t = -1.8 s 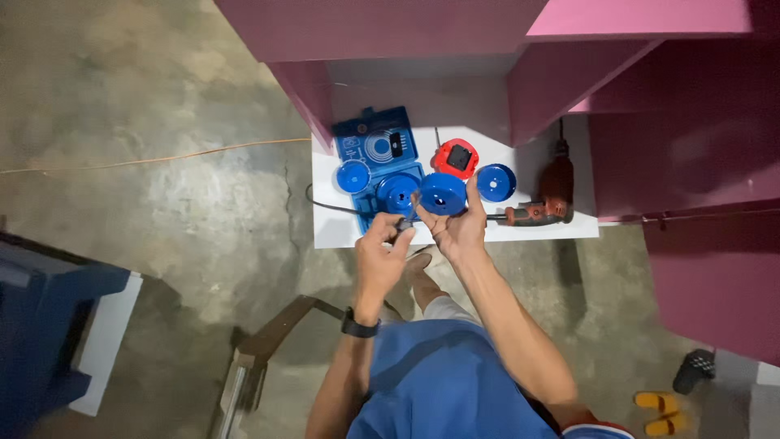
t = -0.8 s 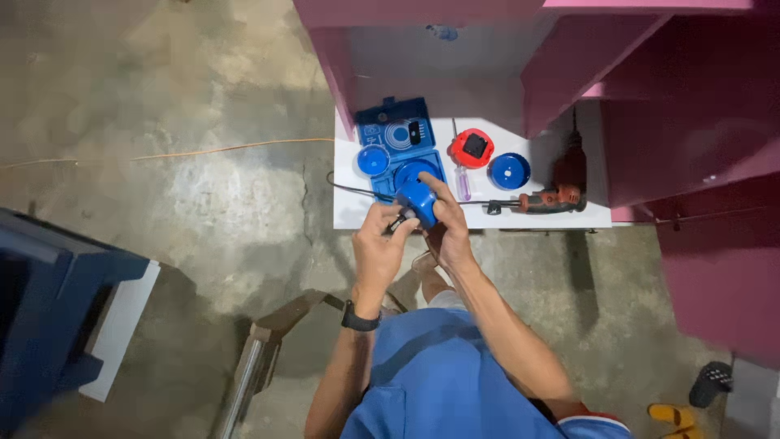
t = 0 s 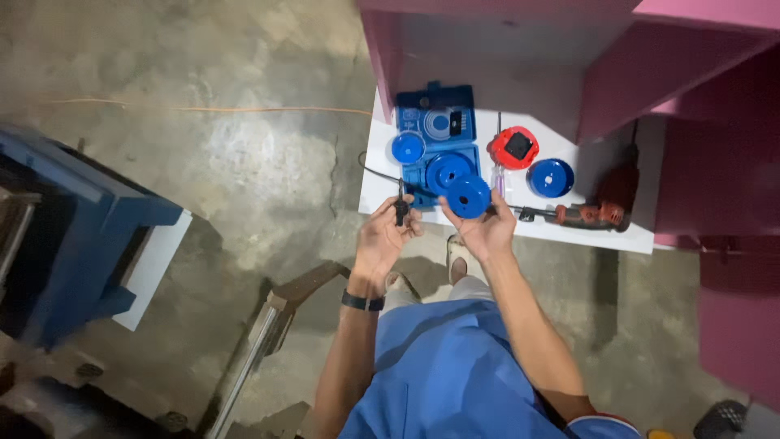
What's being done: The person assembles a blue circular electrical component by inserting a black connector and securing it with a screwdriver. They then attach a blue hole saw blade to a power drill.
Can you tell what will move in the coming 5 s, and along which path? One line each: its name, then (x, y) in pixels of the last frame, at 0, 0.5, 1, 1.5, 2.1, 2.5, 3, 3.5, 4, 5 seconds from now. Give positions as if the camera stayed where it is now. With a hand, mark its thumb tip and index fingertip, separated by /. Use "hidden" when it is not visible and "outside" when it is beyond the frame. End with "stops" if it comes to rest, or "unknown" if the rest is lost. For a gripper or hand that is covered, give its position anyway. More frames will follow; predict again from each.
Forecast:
blue hole saw cup: (468, 196) (498, 172) (500, 172) (500, 172) (500, 172) (500, 172) (500, 172) (500, 172) (500, 172) (493, 178)
black arbor with pilot drill bit: (401, 207) (405, 194) (419, 183) (444, 195) (448, 196) (440, 199) (413, 224) (420, 211) (426, 209) (405, 212)
left hand: (396, 206)/(407, 198) (398, 198)/(407, 184) (420, 179)/(422, 169) (451, 175)/(458, 173) (449, 177)/(431, 196) (444, 181)/(430, 201) (410, 210)/(399, 226) (418, 194)/(408, 207) (430, 189)/(419, 204) (392, 200)/(391, 213)
right hand: (496, 187)/(474, 181) (480, 183)/(503, 149) (454, 179)/(429, 180) (451, 189)/(439, 208) (464, 194)/(445, 194) (451, 195)/(436, 204) (430, 207)/(408, 220) (427, 217)/(422, 215) (433, 203)/(415, 206) (493, 179)/(504, 183)

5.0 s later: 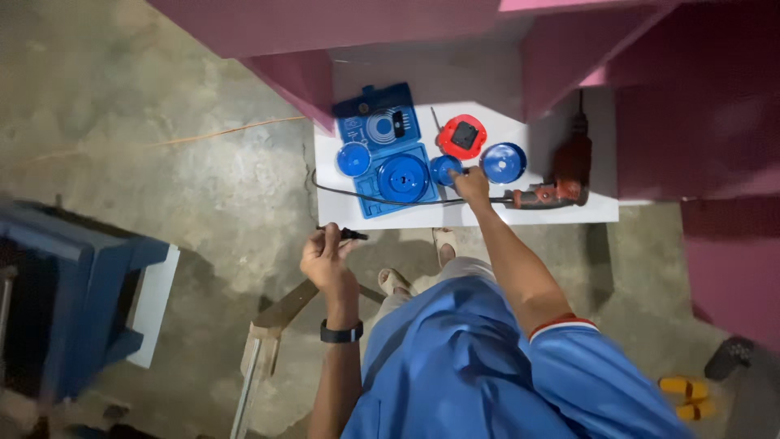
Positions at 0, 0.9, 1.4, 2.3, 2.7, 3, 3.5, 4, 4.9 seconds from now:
blue hole saw cup: (446, 171) (419, 197) (405, 205) (384, 213) (390, 194) (349, 195) (345, 214) (358, 211) (353, 231)
black arbor with pilot drill bit: (346, 234) (403, 195) (399, 208) (383, 215) (387, 204) (354, 180) (366, 198) (369, 193) (364, 225)
left hand: (330, 225)/(332, 237) (400, 191)/(395, 190) (401, 209)/(402, 204) (391, 207)/(388, 205) (384, 209)/(384, 214) (374, 197)/(368, 219) (366, 197)/(355, 224) (352, 212)/(361, 215) (344, 227)/(357, 212)
right hand: (449, 170)/(463, 171) (428, 199)/(435, 205) (420, 210)/(428, 216) (407, 216)/(416, 219) (404, 216)/(415, 209) (372, 216)/(373, 195) (341, 252)/(353, 150) (337, 240)/(370, 168) (346, 251)/(368, 199)

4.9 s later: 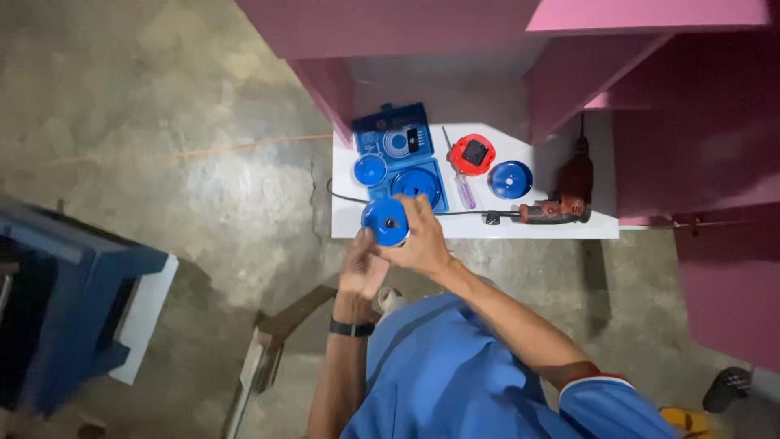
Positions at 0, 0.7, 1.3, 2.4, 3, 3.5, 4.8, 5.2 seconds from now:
blue hole saw cup: (385, 222) (325, 257) (330, 236) (368, 222) (368, 222) (379, 217) (334, 340) (266, 374)
black arbor with pilot drill bit: (389, 223) (359, 231) (325, 240) (364, 220) (372, 222) (377, 216) (345, 338) (283, 368)
flat black drive plate: (413, 139) (421, 144) hidden (378, 214) (368, 225) (375, 216) (318, 353) hidden
left hand: (370, 223)/(382, 211) (332, 262)/(337, 258) (334, 250)/(339, 245) (354, 230)/(361, 243) (354, 232)/(362, 238) (369, 220)/(376, 225) (346, 344)/(338, 350) (286, 376)/(272, 388)
right hand: (370, 248)/(393, 199) (424, 146)/(429, 151) (411, 145)/(410, 145) (385, 208)/(393, 219) (381, 213)/(384, 224) (397, 214)/(398, 211) (430, 290)/(429, 279) (378, 282)/(377, 273)

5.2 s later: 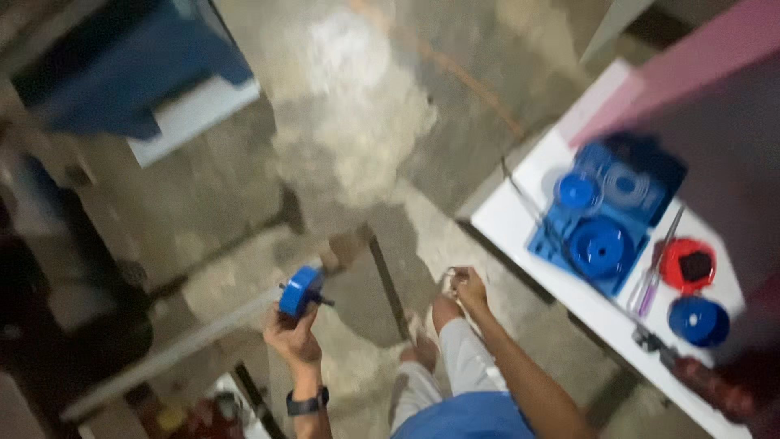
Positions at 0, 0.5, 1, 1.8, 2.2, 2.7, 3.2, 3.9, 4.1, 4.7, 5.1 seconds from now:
blue hole saw cup: (300, 291) (303, 59) outside outside outside outside outside outside outside (548, 40) (538, 56)
black arbor with pilot drill bit: (319, 299) (311, 85) outside outside outside outside outside outside outside outside outside
small black nut: hidden (436, 73) (436, 73) (436, 73) (569, 159) hidden hidden hidden hidden hidden hidden
left hand: (317, 309)/(297, 310) (311, 88)/(306, 77) outside outside outside outside outside outside outside outside outside
right hand: (451, 280)/(454, 270) (430, 139)/(432, 137) (502, 151)/(495, 155) (565, 129)/(604, 141) (546, 152)/(579, 160) (588, 69)/(545, 48) outside outside outside (573, 64)/(543, 23) (564, 45)/(565, 34)

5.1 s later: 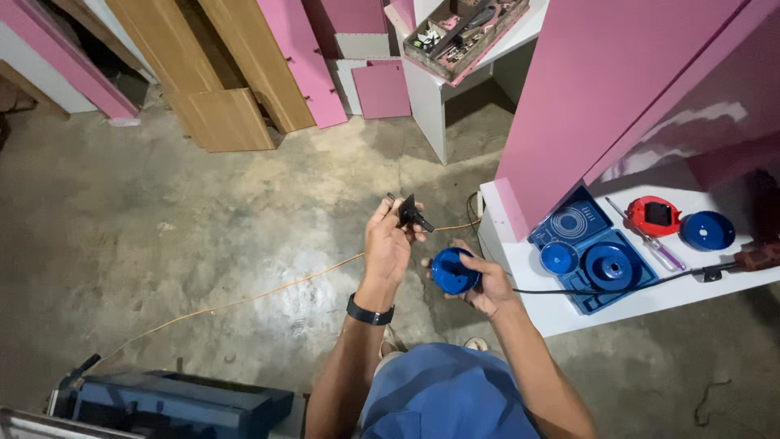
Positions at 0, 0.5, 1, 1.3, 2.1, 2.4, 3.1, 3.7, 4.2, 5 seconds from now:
blue hole saw cup: (455, 271) (463, 231) (460, 253) (532, 298) (564, 229) (563, 223) (624, 222) stops
black arbor with pilot drill bit: (412, 215) (425, 214) (402, 219) (370, 260) (555, 301) (583, 292) (647, 332) (719, 315) (679, 304) (753, 276)
flat black drive plate: (406, 211) (437, 218) (401, 218) (367, 257) (554, 302) (591, 288) (657, 325) (670, 316) (681, 308) (689, 316)
left hand: (401, 208)/(402, 203) (420, 208)/(424, 215) (392, 215)/(394, 212) (365, 254)/(370, 249) (543, 294)/(548, 307) (578, 292)/(577, 292) (655, 335)/(644, 328) (682, 309)/(665, 303) (683, 320)/(664, 316) (694, 334)/(665, 324)
right hand: (458, 255)/(448, 241) (444, 237)/(441, 216) (466, 221)/(443, 230) (546, 282)/(530, 280) (561, 223)/(569, 234) (562, 218)/(581, 207) (680, 338)/(632, 303) (736, 322)/(736, 320) (678, 310)/(667, 314) outside/(724, 268)

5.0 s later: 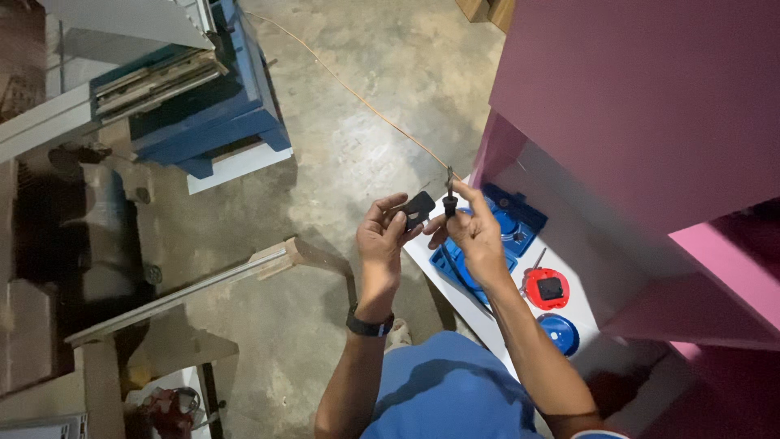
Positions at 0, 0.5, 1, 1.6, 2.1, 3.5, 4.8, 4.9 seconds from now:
black arbor with pilot drill bit: (450, 200) (465, 204) (438, 197) (430, 200) (438, 204) (438, 224) (454, 218) (453, 221)
flat black drive plate: (416, 210) (415, 210) (424, 204) (418, 196) (436, 203) (427, 227) (448, 223) (449, 226)
left hand: (403, 214)/(402, 197) (405, 219)/(404, 199) (420, 224)/(418, 200) (421, 218)/(412, 193) (431, 219)/(430, 196) (427, 240)/(428, 198) (447, 242)/(448, 198) (439, 244)/(456, 201)
right hand: (447, 220)/(450, 188) (455, 206)/(456, 200) (416, 211)/(423, 196) (435, 204)/(441, 197) (439, 207)/(446, 200) (447, 223)/(450, 220) (464, 222)/(466, 222) (464, 221)/(462, 226)

